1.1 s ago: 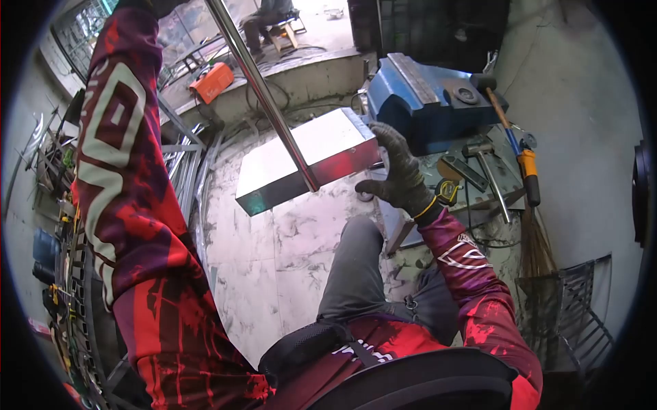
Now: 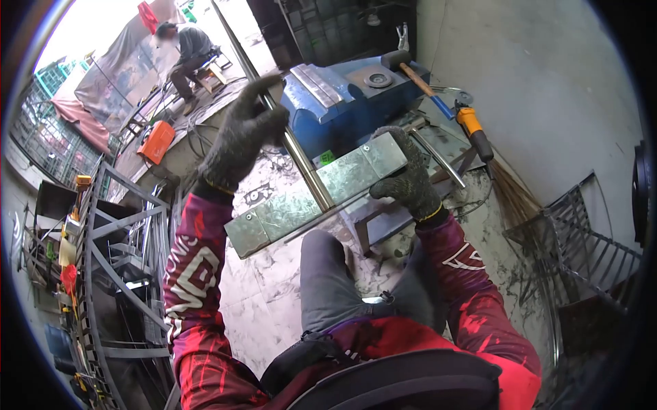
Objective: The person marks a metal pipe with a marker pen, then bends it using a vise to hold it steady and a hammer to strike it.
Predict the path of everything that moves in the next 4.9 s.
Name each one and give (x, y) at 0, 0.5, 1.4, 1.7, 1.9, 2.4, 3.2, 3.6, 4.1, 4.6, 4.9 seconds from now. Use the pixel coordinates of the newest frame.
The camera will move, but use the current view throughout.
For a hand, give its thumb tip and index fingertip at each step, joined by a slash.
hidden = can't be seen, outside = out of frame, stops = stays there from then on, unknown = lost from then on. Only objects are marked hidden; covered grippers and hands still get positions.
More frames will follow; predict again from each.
steel pipe with rectangular metal box end: (316, 193) (324, 190) (330, 179) (331, 174) (328, 171) (323, 143) (333, 106) (327, 101) (322, 94) (321, 90) (325, 99)
left hand: (286, 111)/(280, 83) (313, 140)/(311, 131) (321, 145)/(324, 127) (320, 175)/(313, 128) (320, 176)/(307, 141) (306, 131)/(304, 119) (319, 98)/(313, 102) (316, 90)/(309, 96) (317, 100)/(316, 103) (314, 108)/(306, 83) (316, 122)/(295, 91)
right hand: (364, 194)/(376, 135) (370, 197)/(383, 139) (372, 184)/(384, 141) (372, 180)/(384, 136) (377, 160)/(381, 137) (375, 125)/(374, 114) (371, 89)/(369, 85) (361, 83)/(363, 81) (353, 79)/(342, 62) (424, 97)/(423, 89) (431, 136)/(432, 136)

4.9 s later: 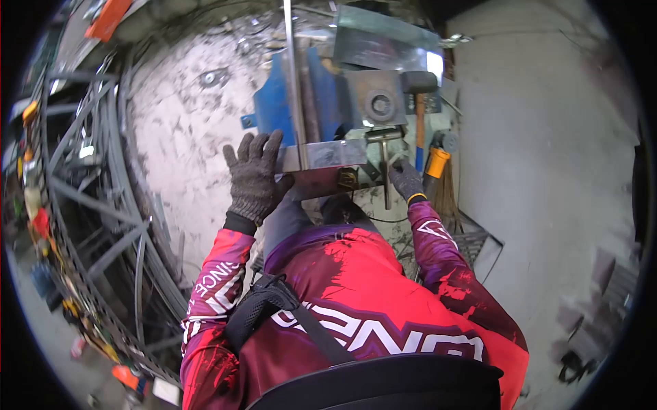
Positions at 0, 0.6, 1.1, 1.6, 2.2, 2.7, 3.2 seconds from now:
black rubber mallet with wooden handle: (420, 110) (420, 107) (318, 34) (270, 105) (272, 78) (417, 85) (401, 98)
left hand: (287, 179)/(277, 133) (291, 177)/(272, 139) (301, 177)/(272, 142) (306, 175)/(276, 149) (300, 177)/(272, 145) (290, 144)/(280, 121) (295, 110)/(289, 118)
right hand: (391, 170)/(394, 164) (411, 134)/(420, 127) (375, 52)/(351, 28) (312, 85)/(263, 99) (317, 81)/(286, 67) (405, 115)/(417, 100) (394, 122)/(405, 112)

